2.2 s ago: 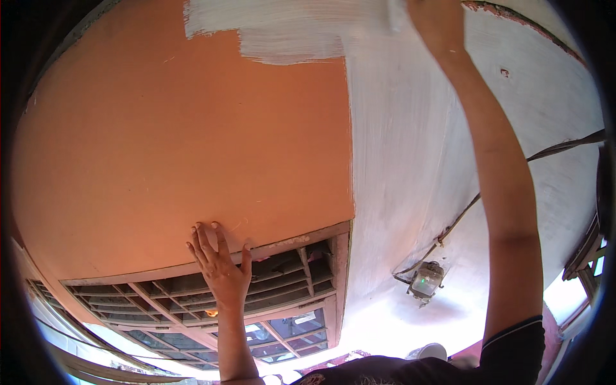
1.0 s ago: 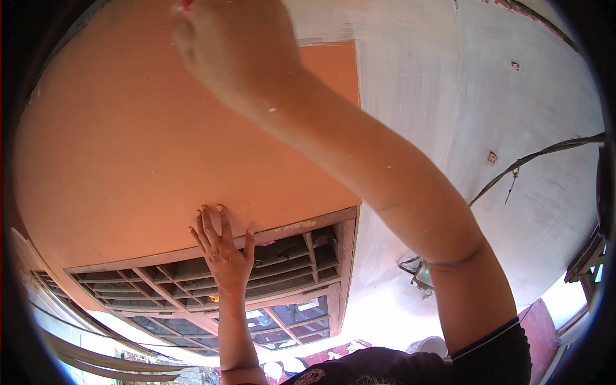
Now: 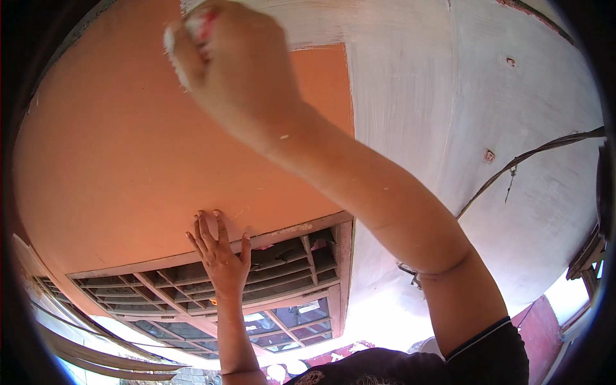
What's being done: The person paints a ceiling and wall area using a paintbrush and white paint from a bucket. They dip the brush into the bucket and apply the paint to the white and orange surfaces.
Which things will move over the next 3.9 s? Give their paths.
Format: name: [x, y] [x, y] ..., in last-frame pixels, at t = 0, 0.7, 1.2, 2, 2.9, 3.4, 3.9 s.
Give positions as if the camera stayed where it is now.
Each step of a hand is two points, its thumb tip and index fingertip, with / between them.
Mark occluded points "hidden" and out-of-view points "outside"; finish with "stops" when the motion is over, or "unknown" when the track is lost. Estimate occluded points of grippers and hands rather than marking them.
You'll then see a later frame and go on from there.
wide paintbrush with red handle: [191, 35] [408, 271] [394, 325] [399, 341] [421, 338] [430, 330] [426, 334]
left hand: [242, 231]/[218, 208] [235, 232]/[214, 209] [232, 237]/[214, 219] [244, 235]/[234, 218] [373, 340]/[372, 336] [400, 357]/[390, 359] [396, 361]/[395, 359]
right hand: [185, 27]/[195, 39] [436, 268]/[430, 268] [415, 323]/[409, 324] [420, 341]/[411, 338] [426, 345]/[424, 342] [431, 340]/[431, 339] [429, 342]/[430, 340]

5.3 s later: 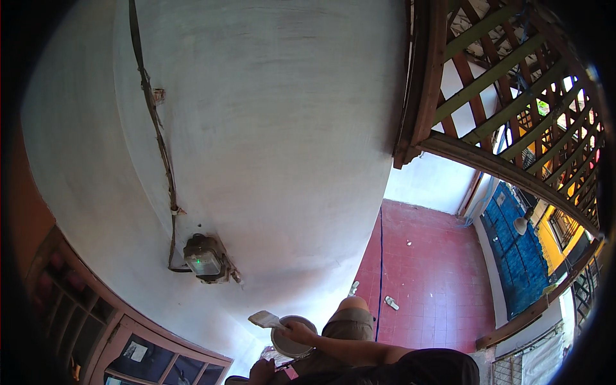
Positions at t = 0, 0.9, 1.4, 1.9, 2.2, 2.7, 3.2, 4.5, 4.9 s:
wide paintbrush with red handle: [270, 321] [275, 320] [274, 319] [283, 307] [306, 312] [309, 335] [303, 341] [297, 339] [293, 334]
right hand: [279, 328]/[281, 323] [282, 328]/[287, 324] [282, 326]/[286, 323] [295, 316]/[295, 311] [316, 312]/[314, 307] [306, 332]/[308, 331] [305, 343]/[308, 337] [299, 340]/[302, 338] [297, 337]/[301, 336]

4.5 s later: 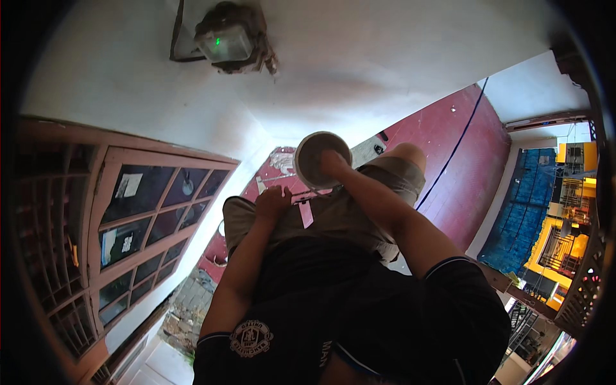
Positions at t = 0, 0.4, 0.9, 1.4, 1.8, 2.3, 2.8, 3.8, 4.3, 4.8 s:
wide paintbrush with red handle: [318, 161] [316, 154] [317, 154] [318, 150] [318, 149] [328, 153] [380, 50] hidden hidden hidden
right hand: [320, 162]/[323, 161] [320, 161]/[324, 160] [314, 154]/[320, 154] [317, 147]/[323, 146] [316, 142]/[326, 146] [338, 139]/[341, 143] [448, 54]/[427, 47] unknown

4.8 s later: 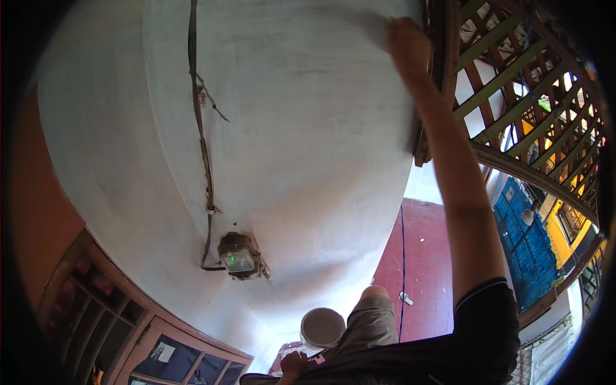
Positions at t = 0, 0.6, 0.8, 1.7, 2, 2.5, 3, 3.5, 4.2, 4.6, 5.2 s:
wide paintbrush with red handle: [393, 31] [335, 3] [407, 16] [384, 8] [390, 12] [276, 26] [390, 41] [292, 54] [310, 55] [355, 46] [312, 16]
right hand: [388, 18]/[395, 22] outside [416, 0]/[422, 10] outside/[401, 8] [387, 8]/[394, 13] [288, 9]/[293, 21] [389, 37]/[391, 41] [305, 42]/[307, 45] [302, 62]/[306, 62] [377, 38]/[375, 40] [303, 18]/[311, 23]

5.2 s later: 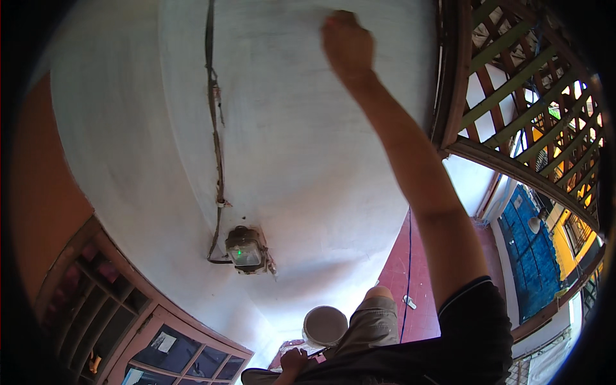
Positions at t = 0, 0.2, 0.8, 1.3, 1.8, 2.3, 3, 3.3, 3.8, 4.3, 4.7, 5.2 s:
wide paintbrush with red handle: [335, 15] [243, 4] [401, 3] outside outside [420, 17] [433, 50] [288, 35] [314, 39] [345, 49] [300, 67] [366, 63]
right hand: [326, 17]/[333, 22] [240, 6]/[246, 11] outside outside outside outside [441, 32]/[444, 36] [281, 37]/[287, 36] [336, 26]/[340, 29] [338, 60]/[339, 58] [321, 62]/[320, 62] [358, 73]/[358, 70]

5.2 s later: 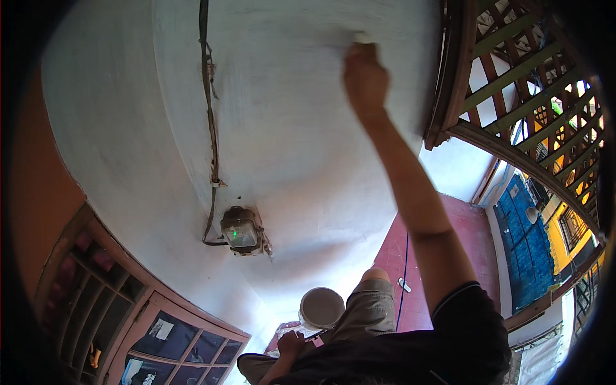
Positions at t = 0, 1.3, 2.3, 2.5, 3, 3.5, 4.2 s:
wide paintbrush with red handle: [360, 40] [265, 24] [346, 26] [429, 40] [314, 37] [340, 186] [308, 283]
right hand: [352, 51]/[352, 48] [274, 13]/[278, 12] [373, 16]/[371, 18] [444, 32]/[440, 37] [321, 33]/[325, 28] [376, 183]/[369, 180] [331, 294]/[323, 292]

